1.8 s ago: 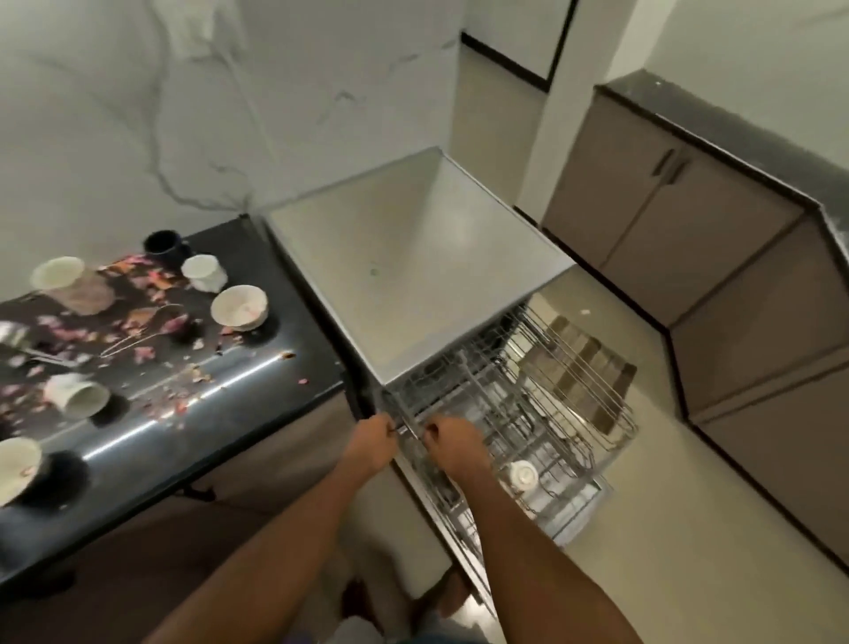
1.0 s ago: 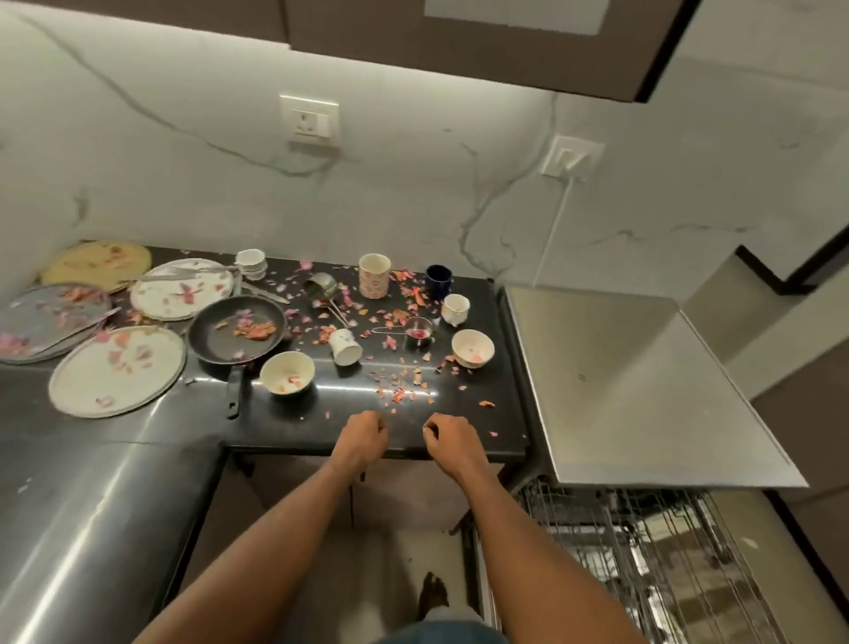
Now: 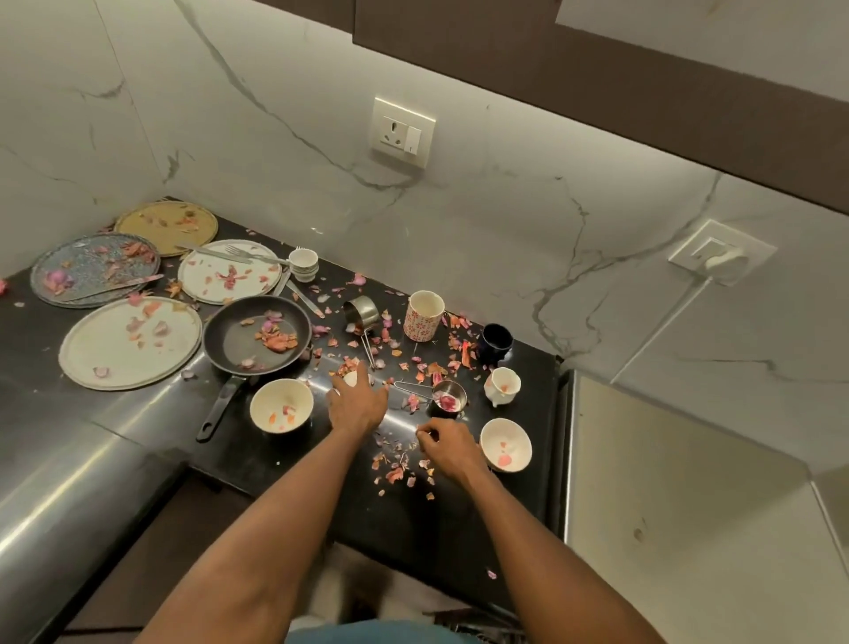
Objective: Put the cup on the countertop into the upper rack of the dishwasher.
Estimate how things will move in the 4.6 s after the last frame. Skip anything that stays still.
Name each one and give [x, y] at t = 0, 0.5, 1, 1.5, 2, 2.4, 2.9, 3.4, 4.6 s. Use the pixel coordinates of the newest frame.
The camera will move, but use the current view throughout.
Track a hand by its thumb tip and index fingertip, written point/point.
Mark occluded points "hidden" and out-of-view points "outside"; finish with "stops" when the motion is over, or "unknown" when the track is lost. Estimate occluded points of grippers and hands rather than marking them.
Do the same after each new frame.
small white cup: [352, 380] [370, 390] [393, 420] [404, 497] outside outside outside outside outside
left hand: [386, 386]/[360, 363] [383, 397]/[361, 379] [393, 439]/[394, 412] [405, 500]/[411, 490] outside outside outside outside outside
right hand: [421, 434]/[416, 437] [407, 424]/[406, 417] [384, 446]/[398, 412] [386, 535]/[413, 490] outside outside outside outside outside

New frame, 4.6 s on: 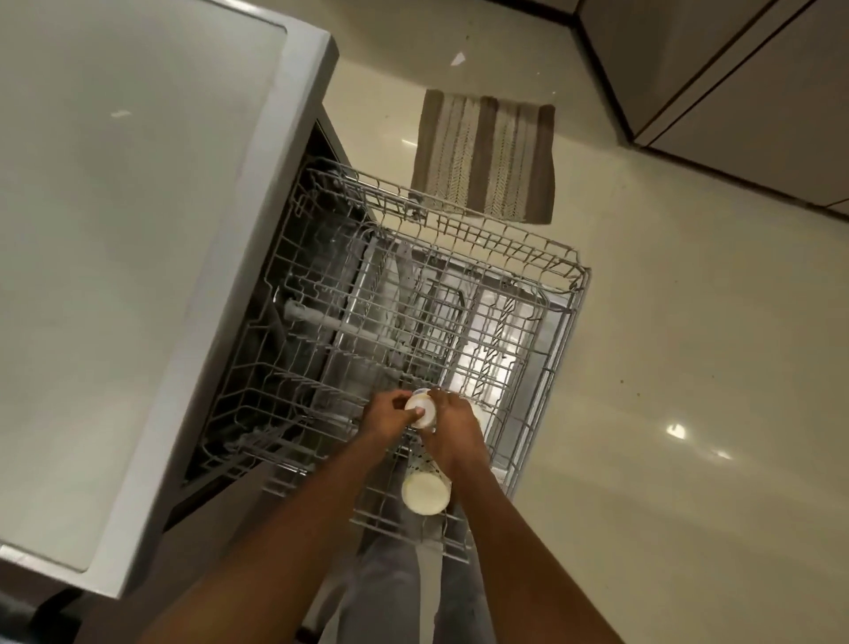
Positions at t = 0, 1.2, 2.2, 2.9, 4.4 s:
left hand: [420, 417]/[414, 398] [402, 446]/[406, 450] outside outside outside
right hand: [420, 428]/[428, 392] [458, 454]/[445, 416] outside outside outside

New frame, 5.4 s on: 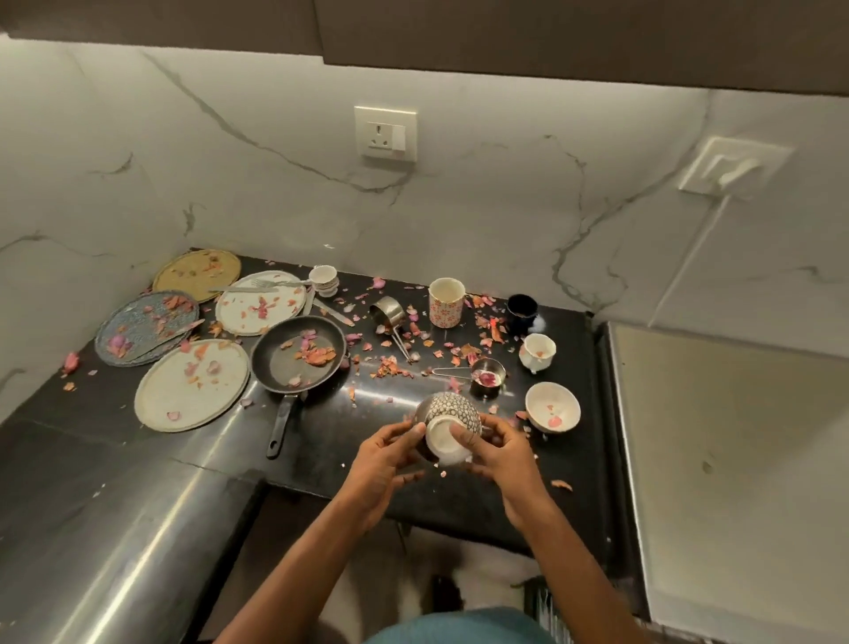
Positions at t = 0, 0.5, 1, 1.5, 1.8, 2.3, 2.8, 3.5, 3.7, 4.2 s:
dark patterned bowl with cream inside: [448, 428] [554, 622] outside outside outside outside outside outside stops
left hand: [423, 431]/[424, 425] [535, 613]/[534, 600] outside outside outside outside outside outside outside outside
right hand: [456, 434]/[468, 418] outside/[572, 634] outside outside outside outside outside outside outside outside

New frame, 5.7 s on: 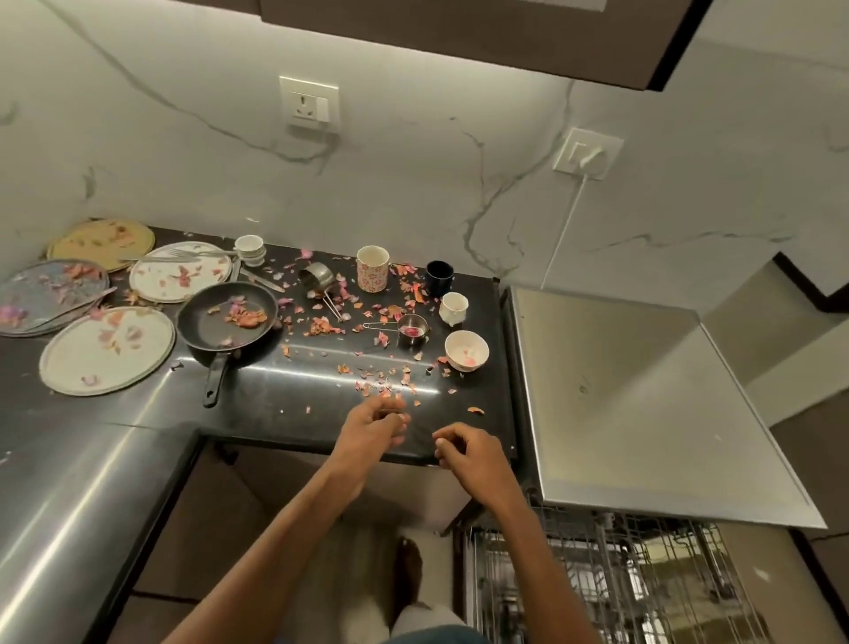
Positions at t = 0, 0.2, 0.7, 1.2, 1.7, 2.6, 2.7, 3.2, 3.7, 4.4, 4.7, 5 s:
white bowl with red flower print: [466, 351] [466, 351] [466, 351] [466, 346] [419, 332] [415, 331] [414, 334] [427, 343] [444, 425] [589, 515] [689, 612] outside
left hand: [404, 421]/[408, 408] [402, 398]/[410, 390] [417, 342]/[422, 338] [402, 324]/[408, 322] [387, 327]/[390, 328] [416, 320]/[403, 319] [413, 320]/[402, 321] [401, 314]/[421, 334] [422, 416]/[439, 400] [578, 484]/[586, 482] [680, 577]/[684, 575] outside
right hand: [439, 441]/[431, 441] [443, 416]/[435, 415] [460, 355]/[455, 351] [447, 357]/[452, 351] [422, 338]/[420, 332] [425, 327]/[421, 331] [424, 329]/[421, 335] [423, 367]/[435, 342] [463, 435]/[463, 420] [611, 543]/[618, 514] outside/[735, 628] outside

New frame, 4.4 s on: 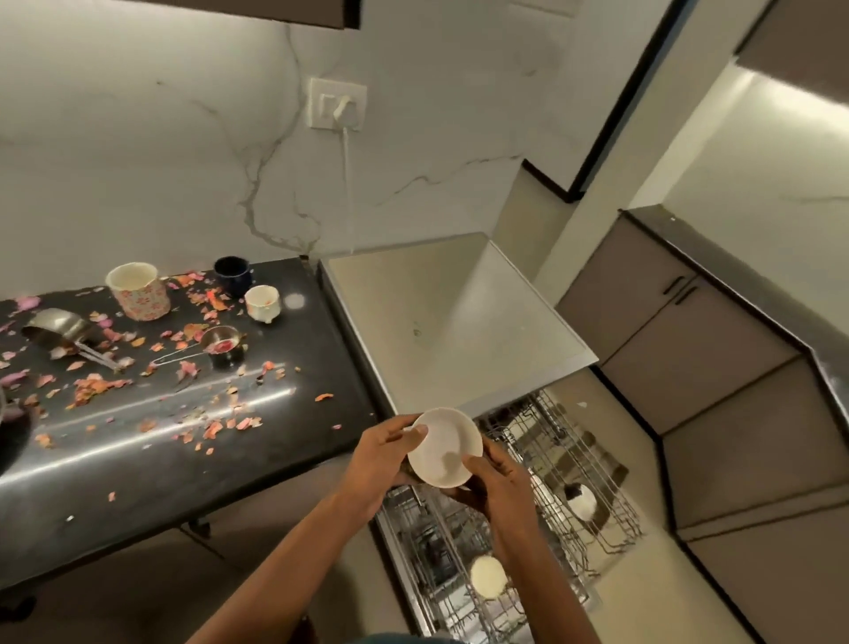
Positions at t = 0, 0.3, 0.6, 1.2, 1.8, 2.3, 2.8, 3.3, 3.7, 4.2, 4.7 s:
white bowl with red flower print: [443, 447] [537, 480] [622, 536] [657, 518] [601, 490] [563, 468] [554, 458] stops
left hand: [424, 428]/[431, 422] [520, 459]/[522, 455] [598, 509]/[600, 507] [654, 477]/[647, 506] [606, 480]/[596, 474] [567, 461]/[553, 460] [555, 453]/[544, 449] [554, 453]/[547, 451] [547, 452]/[543, 449] [552, 462]/[549, 464] [540, 491]/[542, 496]
right hand: [465, 462]/[463, 436] [559, 497]/[561, 473] [657, 552]/[656, 525] [691, 538]/[670, 550] [631, 497]/[605, 514] [574, 470]/[567, 483] [564, 461]/[566, 471] [561, 463]/[561, 471] [550, 472]/[564, 472] [566, 492]/[560, 490] [568, 546]/[561, 549]

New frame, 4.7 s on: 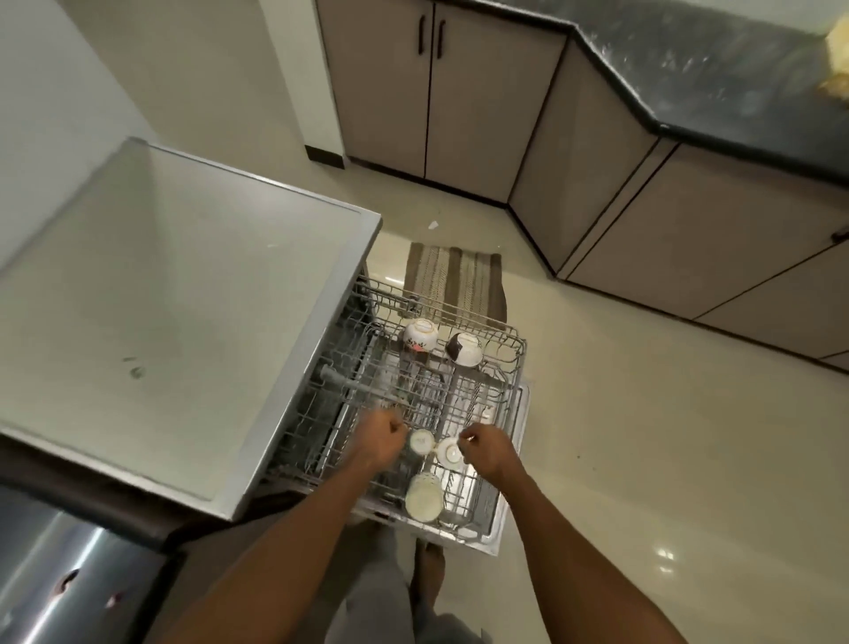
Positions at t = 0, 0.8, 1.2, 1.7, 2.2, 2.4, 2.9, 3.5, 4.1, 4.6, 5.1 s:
left hand: [400, 428]/[402, 440] [212, 616]/outside outside outside outside outside outside outside outside outside outside
right hand: [460, 443]/[458, 446] [322, 508]/[332, 513] outside outside outside outside outside outside outside outside outside

